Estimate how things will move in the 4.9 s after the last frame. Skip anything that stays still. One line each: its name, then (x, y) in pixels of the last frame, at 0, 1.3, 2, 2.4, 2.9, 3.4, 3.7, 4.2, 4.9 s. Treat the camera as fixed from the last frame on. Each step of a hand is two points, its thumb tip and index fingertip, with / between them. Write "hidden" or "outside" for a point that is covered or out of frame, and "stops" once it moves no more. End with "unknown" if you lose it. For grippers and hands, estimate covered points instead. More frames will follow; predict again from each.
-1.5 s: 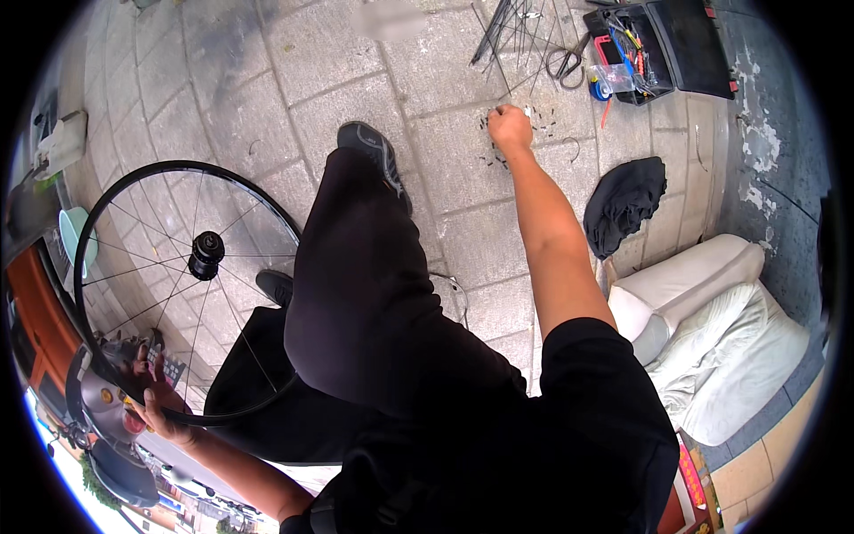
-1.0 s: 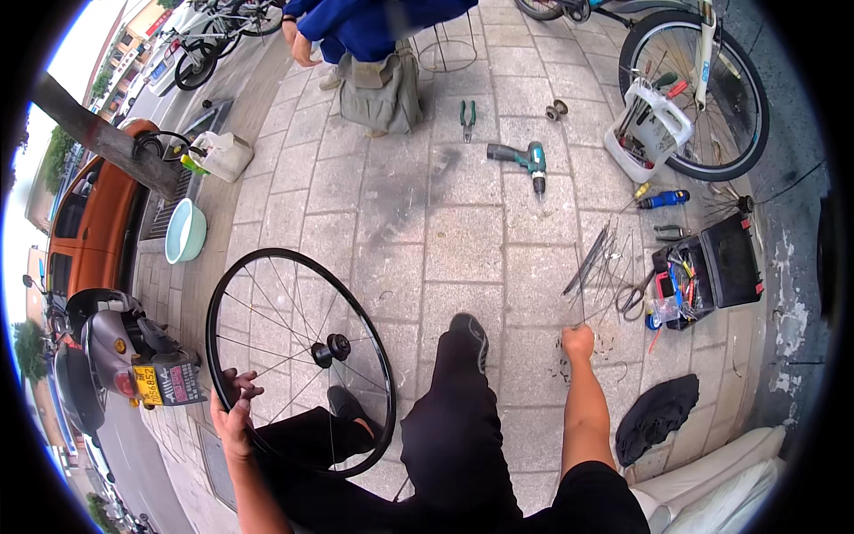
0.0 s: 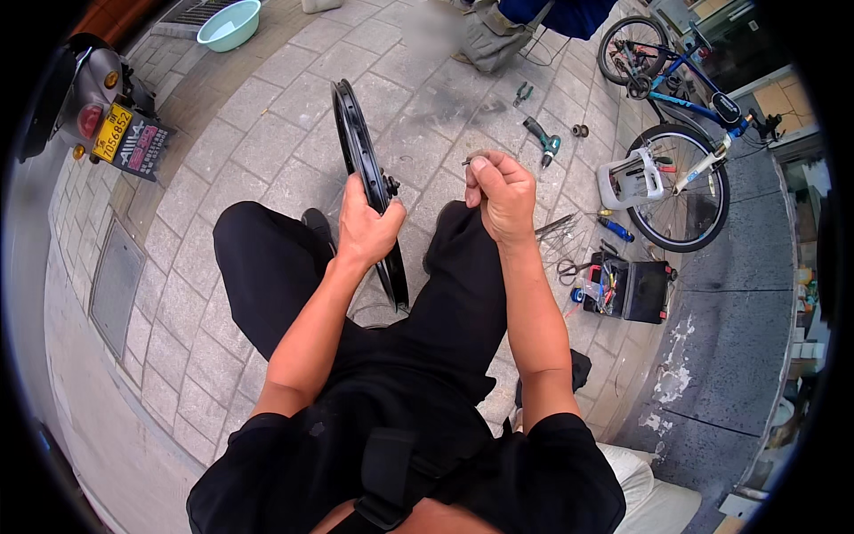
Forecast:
black spoked bicycle wheel without tire: (372, 195) (362, 184) (355, 187) (358, 188) (363, 190) (365, 187) (372, 185) (391, 185) (400, 185)
small spoke nipple: (466, 163) (385, 188) hidden hidden hidden hidden hidden hidden hidden
left hand: (395, 202)/(376, 185) (412, 220)/(389, 179) (418, 217)/(391, 174) (418, 216)/(391, 173) (426, 219)/(395, 175) (425, 208)/(397, 168) (409, 197)/(410, 166) (443, 172)/(449, 165) (458, 178)/(464, 173)
right hand: (477, 162)/(470, 160) (396, 193)/(391, 183) (404, 191)/(395, 182) (408, 190)/(399, 179) (410, 190)/(402, 181) (414, 190)/(408, 176) (435, 181)/(427, 167) (469, 177)/(461, 165) (482, 182)/(474, 171)

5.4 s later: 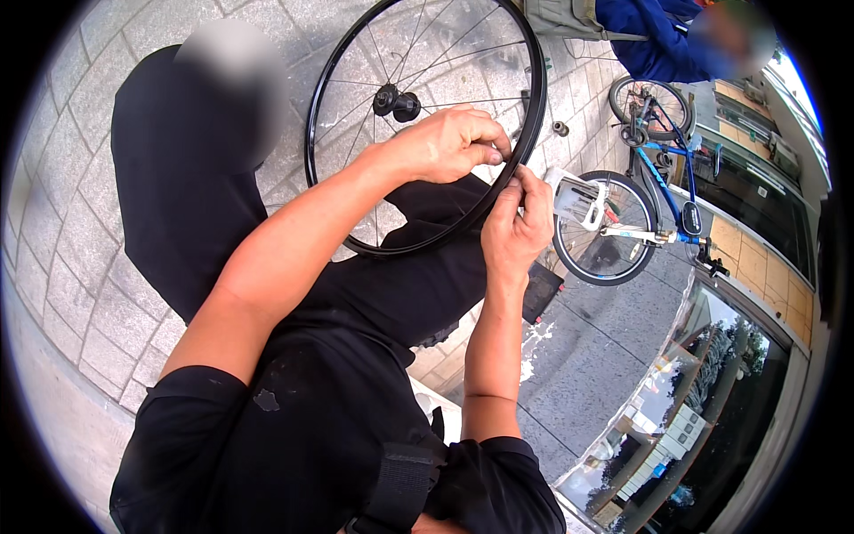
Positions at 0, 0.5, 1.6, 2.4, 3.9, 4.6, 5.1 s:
black spoked bicycle wheel without tire: (419, 115) (418, 116) (435, 103) (420, 84) (461, 71) (468, 86) (452, 99)
white plastic jug tool caddy: (576, 200) (576, 200) (576, 200) (576, 200) (563, 189) (520, 173) (518, 172)
left hand: (496, 157)/(502, 153) (494, 158)/(501, 155) (471, 140)/(474, 117) (444, 24)/(443, 17) (520, 37)/(484, 17) (477, 70)/(446, 39) (449, 95)/(434, 57)
right hand: (519, 181)/(520, 167) (518, 184)/(519, 168) (490, 162)/(507, 138) (559, 212)/(555, 209) (529, 176)/(527, 176) (479, 167)/(477, 168) (565, 175)/(567, 178)

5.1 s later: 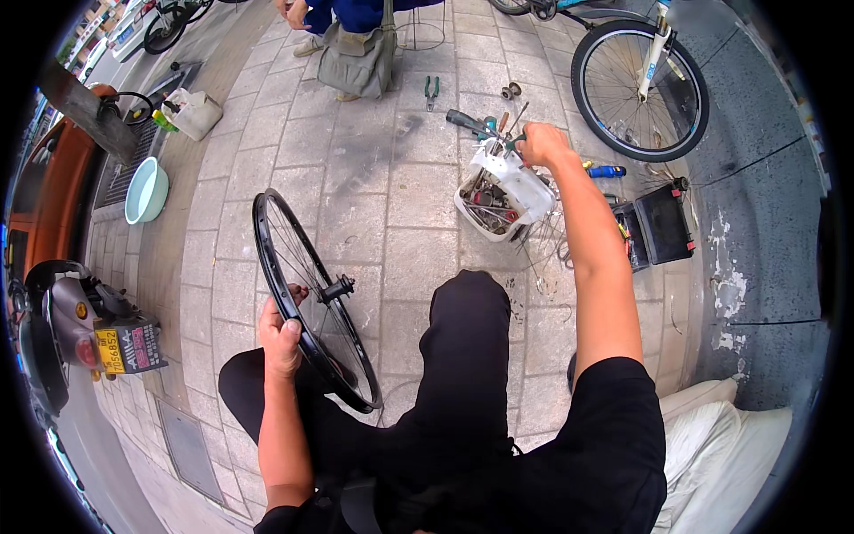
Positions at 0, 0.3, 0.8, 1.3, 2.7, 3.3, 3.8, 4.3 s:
black spoked bicycle wheel without tire: (320, 298) (313, 320) (318, 335) (312, 344) (323, 323) (362, 304) (363, 307) (363, 310)
green-handled screwdriver: (514, 142) (535, 148) (467, 174) (352, 313) (326, 313) (466, 283) (483, 277) (452, 298)
left hand: (293, 323)/(294, 288) (313, 337)/(303, 304) (355, 344)/(326, 311) (356, 350)/(324, 322) (348, 300)/(348, 296) (407, 293)/(406, 288) (407, 293)/(406, 285) (397, 298)/(396, 291)
right hand: (520, 143)/(530, 137) (546, 133)/(562, 139) (510, 200)/(508, 151) (352, 361)/(313, 325) (323, 353)/(265, 335) (457, 307)/(472, 265) (502, 310)/(490, 267) (456, 338)/(459, 303)

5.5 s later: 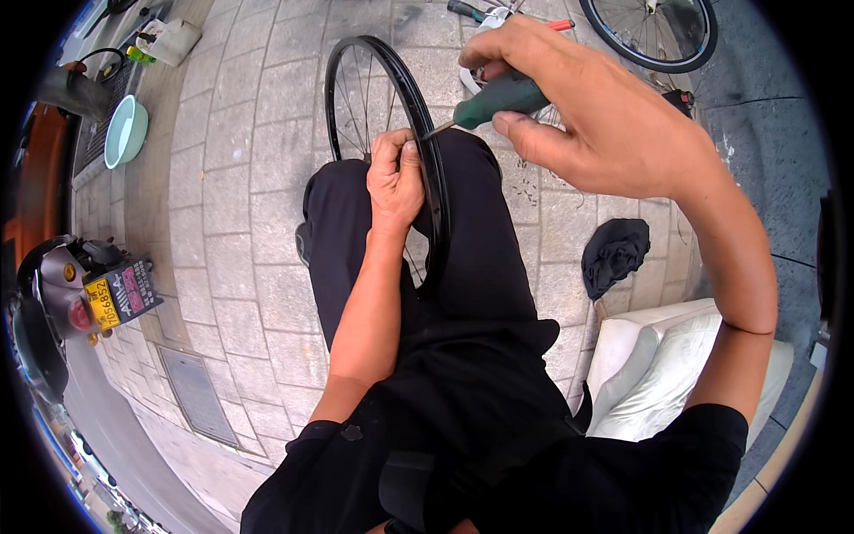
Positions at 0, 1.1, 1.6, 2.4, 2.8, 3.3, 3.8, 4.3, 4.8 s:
black spoked bicycle wheel without tire: (387, 160) (377, 159) (379, 158) (380, 158) (373, 158) (362, 157) stops
green-handled screwdriver: (478, 108) (470, 109) (459, 104) (467, 114) (491, 109) (474, 92) (465, 75) (466, 72) (478, 71)
left hand: (412, 143)/(415, 141) (421, 148)/(412, 138) (411, 147)/(405, 141) (419, 149)/(412, 142) (419, 145)/(413, 136) (402, 135)/(402, 127) stops
right hand: (493, 107)/(493, 63) (531, 111)/(492, 70) (523, 107)/(476, 78) (527, 116)/(489, 88) (537, 134)/(525, 76) (519, 87)/(507, 39) (492, 55)/(485, 9) (476, 35)/(497, 17) (492, 34)/(506, 7)

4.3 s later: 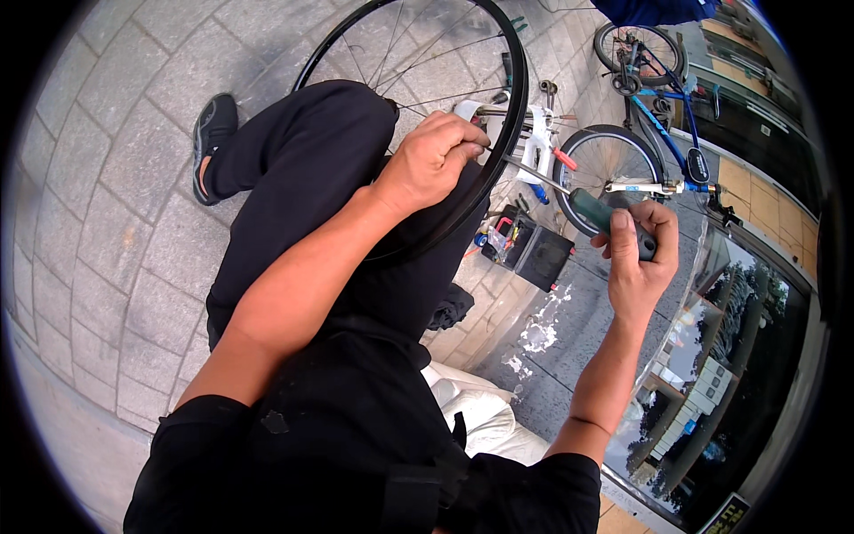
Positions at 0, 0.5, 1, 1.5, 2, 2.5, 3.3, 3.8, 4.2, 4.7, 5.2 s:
black spoked bicycle wheel without tire: (403, 117) (407, 122) (407, 123) (407, 123) (407, 124) (408, 124) (389, 123) (385, 97) (351, 74) (336, 66) (351, 79)
green-handled screwdriver: (582, 202) (582, 205) (579, 206) (582, 208) (578, 210) (637, 235) (579, 274) (476, 227) (393, 233) (398, 225) (398, 225)
white plastic jug tool caddy: (520, 139) (520, 139) (520, 139) (520, 139) (520, 139) (520, 139) (520, 139) (520, 139) (520, 139) (511, 146) (493, 129)
left hand: (471, 149)/(479, 142) (470, 152)/(479, 144) (469, 151)/(476, 145) (468, 152)/(476, 146) (468, 152)/(476, 147) (468, 152)/(477, 145) (426, 111)/(432, 101) (384, 36)/(395, 31) outside outside outside
right hand: (621, 212)/(629, 211) (619, 214)/(631, 205) (617, 217)/(630, 193) (624, 224)/(638, 196) (615, 220)/(631, 200) (698, 236)/(686, 230) (590, 232)/(587, 231) (456, 214)/(455, 217) (391, 205)/(388, 212) (450, 160)/(467, 165) (448, 187)/(448, 188)

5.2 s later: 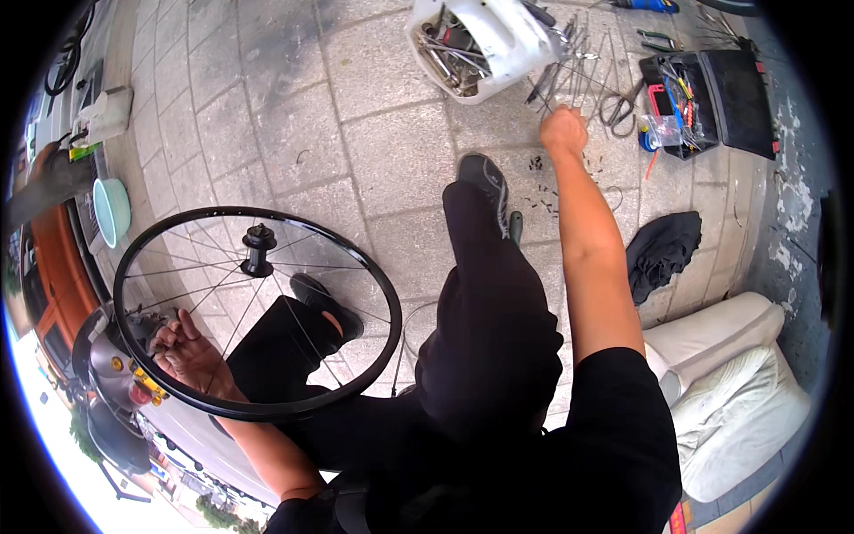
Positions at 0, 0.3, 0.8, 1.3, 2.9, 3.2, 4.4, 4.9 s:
black spoked bicycle wheel without tire: (258, 291) (242, 304) (241, 317) (249, 289) (272, 241) (269, 244) (257, 272) (250, 287)
thin black wheel spoke: hidden (569, 95) (597, 24) (98, 282) (279, 275) (280, 265) (274, 272) (282, 262)
left hand: (166, 357)/(165, 342) (171, 349)/(165, 332) (178, 333)/(183, 308) (205, 261)/(210, 238) (274, 288)/(278, 280) (276, 278)/(279, 270) (269, 282)/(274, 274) (277, 271)/(283, 263)
right hand: (556, 119)/(560, 115) (562, 115)/(570, 114) (597, 78)/(595, 64) (106, 289)/(101, 259) (120, 179)/(147, 177) (121, 194)/(143, 176) (118, 236)/(145, 224) (123, 254)/(147, 245)

